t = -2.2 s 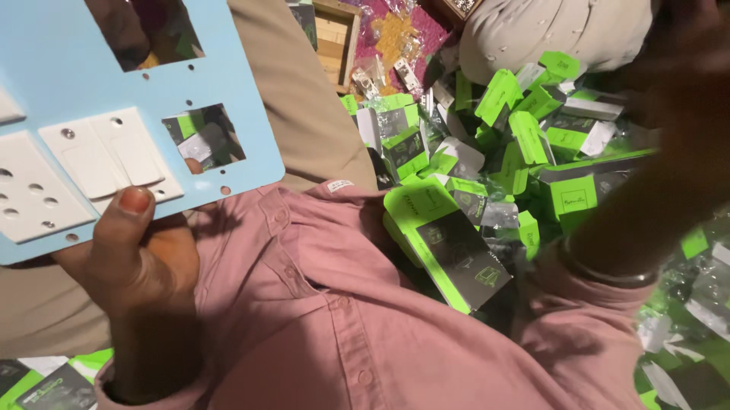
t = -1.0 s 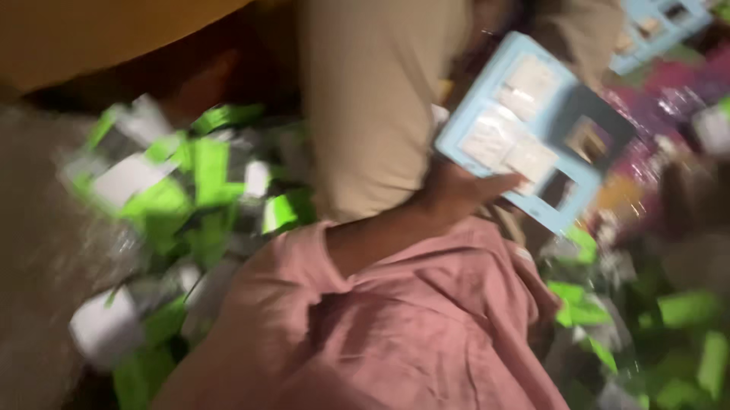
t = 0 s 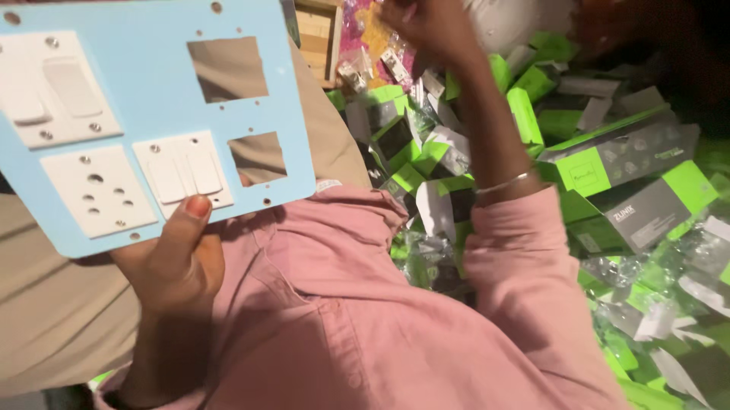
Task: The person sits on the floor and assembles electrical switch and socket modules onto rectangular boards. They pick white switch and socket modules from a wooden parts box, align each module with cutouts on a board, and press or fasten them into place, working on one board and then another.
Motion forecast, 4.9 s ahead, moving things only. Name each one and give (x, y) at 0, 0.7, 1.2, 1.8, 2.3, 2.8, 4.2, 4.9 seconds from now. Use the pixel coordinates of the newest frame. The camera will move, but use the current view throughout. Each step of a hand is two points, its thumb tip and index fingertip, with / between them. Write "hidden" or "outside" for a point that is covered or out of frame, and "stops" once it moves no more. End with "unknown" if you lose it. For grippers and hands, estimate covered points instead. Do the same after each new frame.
light blue switch board with cream back: (154, 120) (155, 117) (174, 124) (211, 114) (182, 157) (184, 168) (244, 105) (250, 107)
left hand: (203, 198)/(179, 146) (201, 199)/(155, 152) (227, 194)/(208, 178) (252, 213)/(245, 192) (234, 225)/(223, 193) (242, 233)/(236, 207) (286, 183)/(279, 161) (294, 181)/(285, 157)
right hand: (379, 40)/(381, 34) (353, 90)/(361, 86) outside outside outside outside (330, 130)/(320, 109) (315, 136)/(309, 123)

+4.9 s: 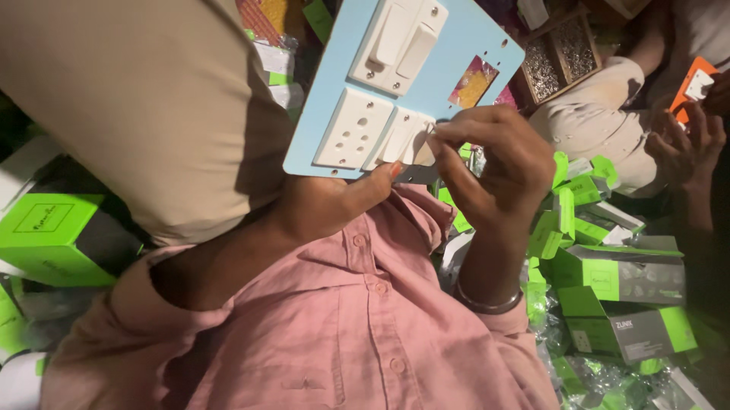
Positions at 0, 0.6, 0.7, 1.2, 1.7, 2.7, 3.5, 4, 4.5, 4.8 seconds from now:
light blue switch board with cream back: (399, 89) (398, 90) (398, 91) (397, 93) (398, 95) (405, 101) stops
left hand: (393, 169)/(399, 144) (393, 170)/(396, 147) (392, 170)/(396, 145) (390, 171)/(396, 146) (389, 170)/(391, 128) (389, 168)/(384, 113) (390, 176)/(384, 107) (391, 175)/(386, 109) (390, 173)/(392, 110) (389, 172)/(392, 105)
right hand: (437, 140)/(446, 126) (429, 144)/(432, 127) (430, 142)/(434, 130) (429, 136)/(439, 129) (421, 146)/(433, 130) (422, 151)/(432, 132) (428, 154)/(436, 145) (427, 153)/(433, 143) (426, 150)/(437, 137) (423, 146)/(447, 132)

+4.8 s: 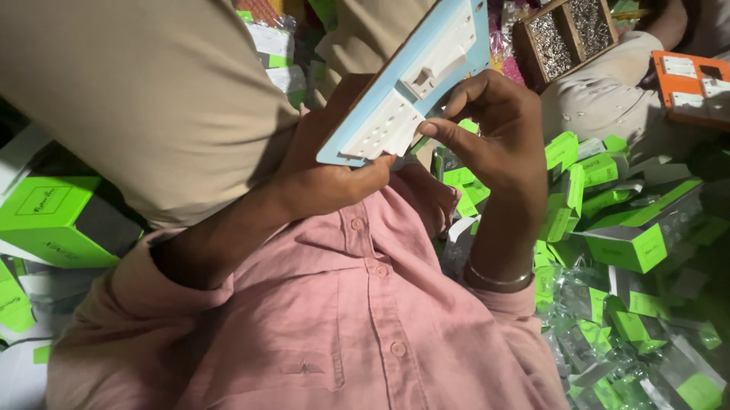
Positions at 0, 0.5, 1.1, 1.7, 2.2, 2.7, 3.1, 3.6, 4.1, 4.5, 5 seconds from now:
light blue switch board with cream back: (408, 84) (409, 84) (391, 81) (358, 107) (356, 112) (364, 106) (362, 80) (390, 50) (393, 37) (392, 35) (385, 32)
left hand: (389, 155)/(390, 84) (393, 158)/(389, 93) (380, 150)/(387, 121) (351, 168)/(352, 146) (351, 177)/(346, 160) (358, 164)/(354, 139) (358, 148)/(359, 126) (378, 126)/(381, 96) (377, 121)/(382, 91) (382, 126)/(388, 97) (378, 119)/(382, 93)
right hand: (424, 128)/(449, 113) (428, 129)/(445, 110) (411, 118)/(434, 90) (589, 26)/(596, 24) (580, 45)/(584, 41) (606, 24)/(612, 17) (624, 33)/(624, 18) (533, 109)/(549, 84) (411, 144)/(422, 125) (406, 134)/(415, 125) (398, 132)/(398, 125)

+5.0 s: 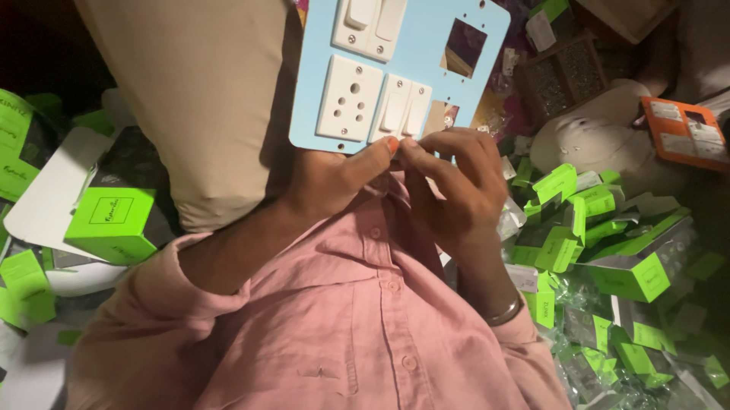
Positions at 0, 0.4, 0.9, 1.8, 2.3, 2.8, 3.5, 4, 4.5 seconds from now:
light blue switch board with cream back: (397, 66) (397, 63) (436, 70) (430, 113) (444, 127) (427, 131) (362, 198) (362, 222) (360, 222)
left hand: (387, 141)/(392, 119) (388, 132)/(397, 115) (409, 174)/(406, 178) (394, 196)/(441, 176) (384, 181)/(426, 141) (341, 179)/(375, 102) (296, 221)/(334, 178) (286, 248)/(318, 209) (283, 250)/(307, 208)
right hand: (406, 153)/(407, 145) (409, 162)/(415, 147) (520, 103)/(500, 98) (522, 121)/(510, 103) (534, 104)/(495, 111) (506, 92)/(531, 84) (444, 177)/(434, 173) (549, 81)/(553, 84) (537, 93)/(546, 94)

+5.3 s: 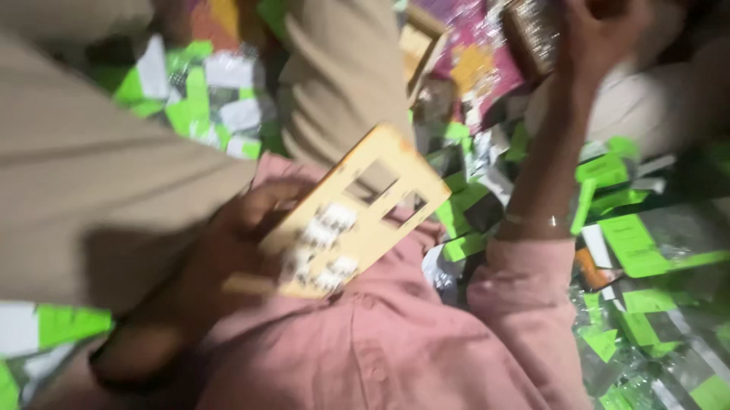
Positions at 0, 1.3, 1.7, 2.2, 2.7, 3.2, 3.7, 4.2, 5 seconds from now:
light blue switch board with cream back: (348, 222) (348, 185) stops
left hand: (279, 276)/(310, 203) (287, 227)/(319, 150) (289, 226)/(321, 149) (290, 225)/(322, 150) (288, 224)/(322, 146) (289, 224)/(319, 145) (288, 223)/(317, 145) (287, 226)/(318, 147) (289, 228)/(321, 149)

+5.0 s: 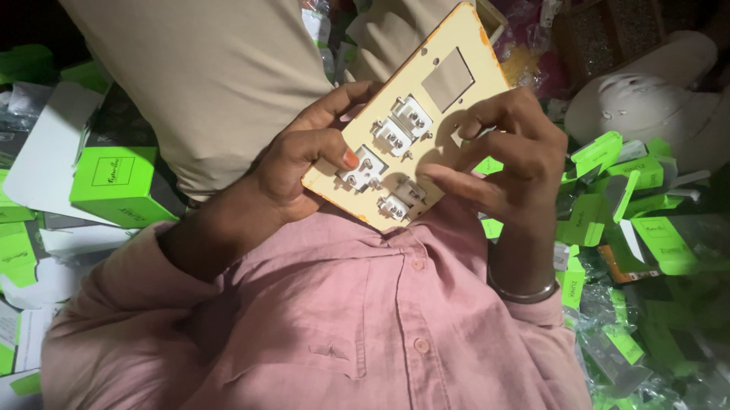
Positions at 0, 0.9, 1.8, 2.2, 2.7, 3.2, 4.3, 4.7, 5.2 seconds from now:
light blue switch board with cream back: (408, 123) (409, 120) (399, 150) (384, 163) (396, 156) (414, 134) (410, 140) (411, 145) (418, 115)
left hand: (345, 160)/(389, 93) (346, 158)/(385, 90) (319, 172)/(365, 113) (310, 185)/(346, 131) (322, 177)/(367, 126) (347, 161)/(386, 96) (357, 185)/(390, 114) (345, 204)/(395, 133) (370, 121)/(429, 87)
right hand: (419, 173)/(450, 136) (415, 173)/(450, 132) (607, 5)/(627, 2) (568, 47)/(609, 35) (611, 11)/(625, 23) (532, 105)/(548, 93) (411, 131)/(423, 112) (414, 149)/(426, 126) (445, 95)/(461, 82)

